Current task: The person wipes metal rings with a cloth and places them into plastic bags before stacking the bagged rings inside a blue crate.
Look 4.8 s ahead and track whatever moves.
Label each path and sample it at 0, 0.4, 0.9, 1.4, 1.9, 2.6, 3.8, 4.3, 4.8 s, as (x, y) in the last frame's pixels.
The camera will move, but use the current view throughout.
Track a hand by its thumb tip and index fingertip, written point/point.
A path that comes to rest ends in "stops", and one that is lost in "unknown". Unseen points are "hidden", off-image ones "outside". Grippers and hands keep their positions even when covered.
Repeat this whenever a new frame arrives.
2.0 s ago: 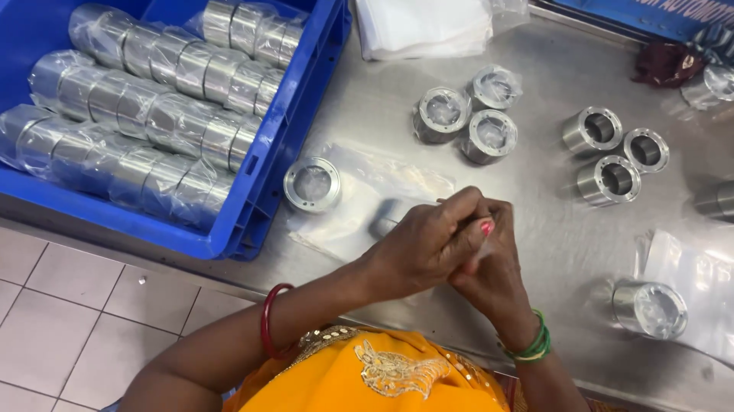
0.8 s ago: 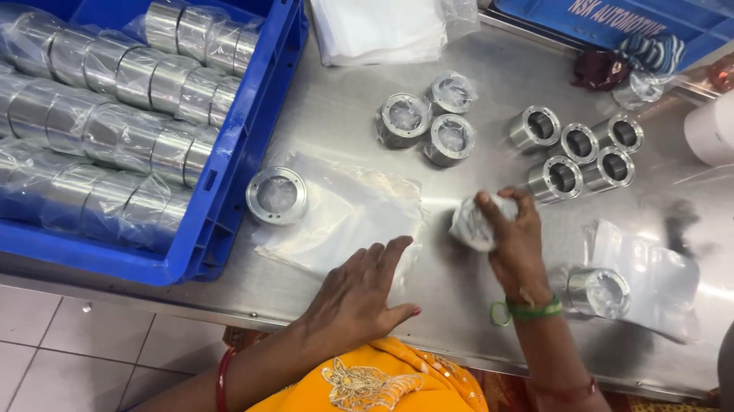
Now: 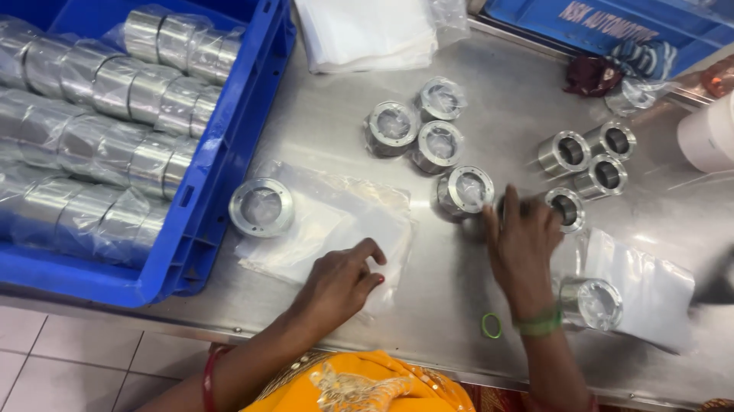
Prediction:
metal ring: (522, 213) (424, 277) (373, 254) (415, 251) (489, 270) (486, 146) stops
metal ring: (562, 211) (562, 211) (562, 211) (562, 211) (562, 211) (543, 207) (408, 265) (450, 265) (513, 201)
left hand: (387, 276)/(376, 270) (395, 267)/(385, 270) (465, 280)/(452, 268) (406, 267)/(400, 236) (430, 319)/(426, 258) (372, 298)/(358, 292) (406, 293)/(406, 231) (446, 295)/(424, 254) (382, 311)/(379, 266)
right hand: (480, 214)/(506, 188) (416, 286)/(434, 243) (400, 279)/(422, 245) (415, 289)/(415, 273) (498, 244)/(522, 231) (516, 205)/(539, 192) (419, 279)/(422, 251) (419, 297)/(449, 255) (530, 184)/(535, 184)

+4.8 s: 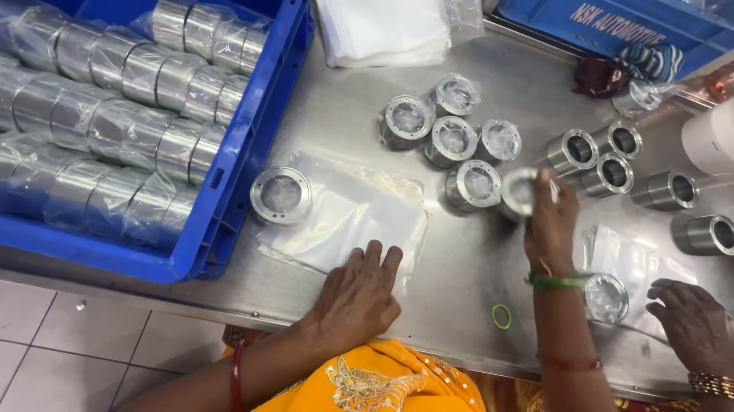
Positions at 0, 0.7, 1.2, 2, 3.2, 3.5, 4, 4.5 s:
metal ring: (524, 192) (510, 182) stops
metal ring: (571, 152) (529, 226) (386, 251) (442, 244) (542, 153) stops
metal ring: (607, 176) (607, 176) (607, 176) (607, 176) (574, 190) (568, 192) (412, 274) (369, 236)
metal ring: (617, 142) (617, 142) (617, 142) (617, 142) (617, 142) (597, 156) (515, 234) (515, 234)
left hand: (392, 298)/(390, 254) (393, 265)/(379, 253) (380, 239)/(370, 238) (419, 258)/(415, 229) (382, 266)/(382, 267) (391, 280)/(378, 267) (392, 256)/(383, 257) (458, 258)/(446, 253)
right hand: (540, 177)/(544, 178) (494, 232)/(535, 204) (406, 251)/(422, 233) (430, 279)/(431, 264) (583, 140)/(605, 138) (556, 178)/(606, 163) (420, 280)/(438, 235) (418, 257)/(423, 235)

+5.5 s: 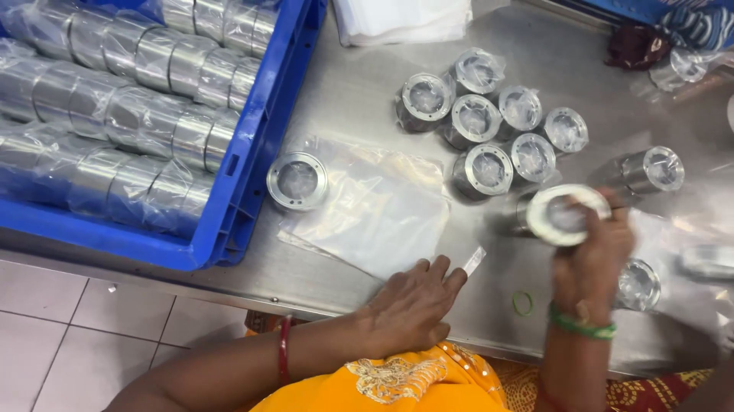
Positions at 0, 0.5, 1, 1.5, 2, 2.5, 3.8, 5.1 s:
metal ring: (567, 214) (580, 179) (580, 179) (580, 179) (580, 179) (580, 179) (573, 173) hidden
metal ring: (523, 214) (545, 213) (530, 267) (404, 221) (456, 229) (507, 241) (567, 271) hidden
left hand: (449, 333)/(459, 280) (445, 276)/(438, 275) (448, 260)/(440, 264) (495, 239)/(485, 230) (435, 246)/(440, 212) (482, 237)/(476, 230) (558, 196)/(582, 135) (449, 184)/(478, 111)
right hand: (576, 202)/(596, 187) (545, 198)/(611, 187) (525, 277)/(511, 220) (448, 251)/(472, 228) (464, 265)/(454, 264) (481, 227)/(517, 193) (509, 282)/(529, 233) unknown

